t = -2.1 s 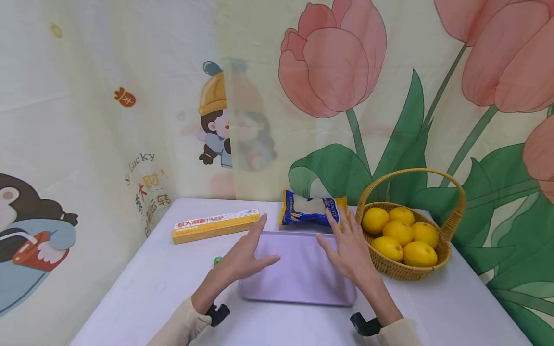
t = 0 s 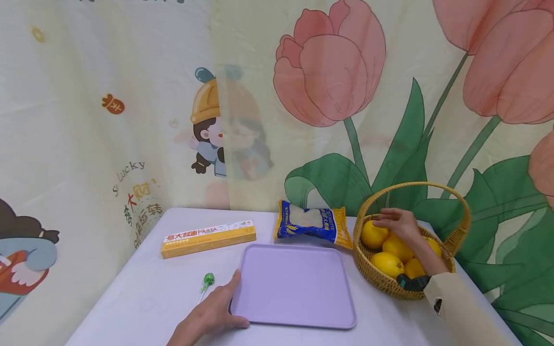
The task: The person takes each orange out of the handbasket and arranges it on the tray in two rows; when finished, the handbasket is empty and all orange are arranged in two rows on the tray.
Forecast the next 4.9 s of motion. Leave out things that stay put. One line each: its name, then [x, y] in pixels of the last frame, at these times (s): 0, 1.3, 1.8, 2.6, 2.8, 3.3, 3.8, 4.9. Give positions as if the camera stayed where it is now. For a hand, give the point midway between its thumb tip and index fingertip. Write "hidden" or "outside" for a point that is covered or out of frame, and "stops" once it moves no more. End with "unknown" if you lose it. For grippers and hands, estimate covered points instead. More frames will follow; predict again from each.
orange: [374, 234] [372, 231] [384, 227] [277, 249] [267, 249] stops
right hand: [378, 217] [369, 224] [383, 218] [275, 241] [263, 242] [259, 243] [259, 241] [369, 217]

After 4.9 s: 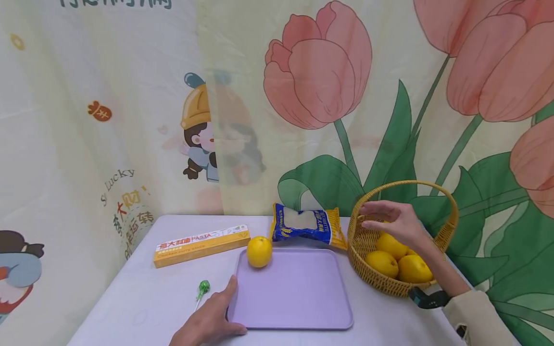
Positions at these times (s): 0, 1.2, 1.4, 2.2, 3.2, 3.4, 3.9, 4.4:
orange: hidden [391, 230] [392, 229] [392, 222] [377, 222] [349, 230] [304, 246] [297, 251]
right hand: [363, 216] [389, 222] [390, 222] [390, 215] [378, 213] [349, 223] [301, 239] [292, 245]

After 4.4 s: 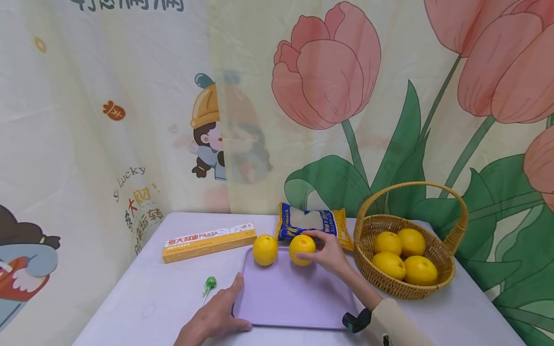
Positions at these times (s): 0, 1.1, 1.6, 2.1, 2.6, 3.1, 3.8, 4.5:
orange: [388, 244] [388, 244] [388, 244] [388, 244] [388, 244] [388, 244] [386, 243] [388, 227]
right hand: [298, 244] [295, 247] [299, 247] [332, 246] [383, 229] [385, 235] [384, 238] [392, 221]

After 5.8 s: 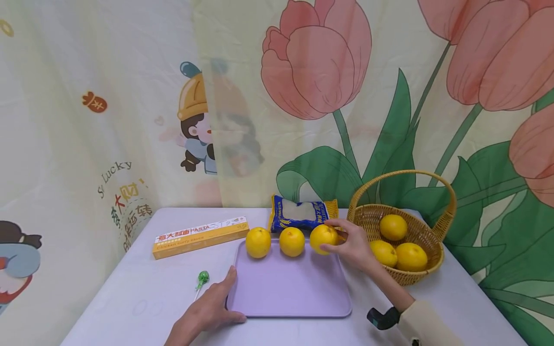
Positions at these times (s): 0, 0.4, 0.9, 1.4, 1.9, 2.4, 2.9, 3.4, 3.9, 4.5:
right hand: [322, 235] [320, 239] [318, 238] [319, 238] [320, 235] [349, 220] [387, 208] [389, 220] [389, 225] [392, 220]

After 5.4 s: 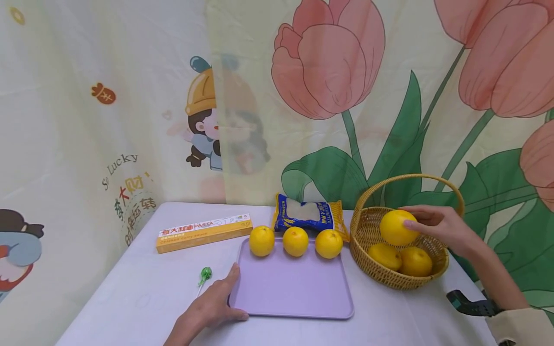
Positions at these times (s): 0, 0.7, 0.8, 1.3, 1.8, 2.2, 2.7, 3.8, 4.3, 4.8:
orange: [399, 228] [308, 266] [294, 275] [261, 293] [258, 291] stops
right hand: [403, 217] [307, 255] [293, 263] [258, 280] [255, 278] [253, 279] [271, 277] [383, 248] [397, 245] [399, 218]

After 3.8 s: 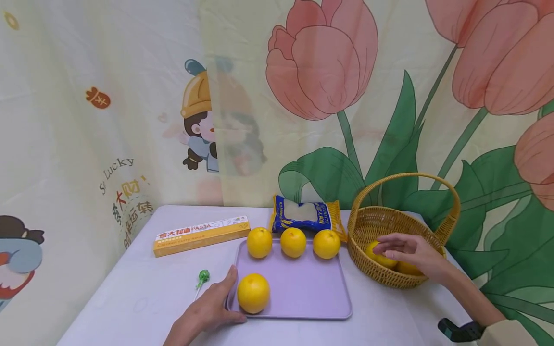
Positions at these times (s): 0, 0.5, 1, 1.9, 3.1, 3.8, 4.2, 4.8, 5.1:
orange: [381, 254] [381, 254] [381, 254] [392, 238] [379, 232] [317, 265] [299, 278] [296, 290] [296, 291]
right hand: [381, 247] [394, 244] [396, 217] [384, 232] [379, 221] [319, 255] [297, 269] [293, 282] [293, 285]

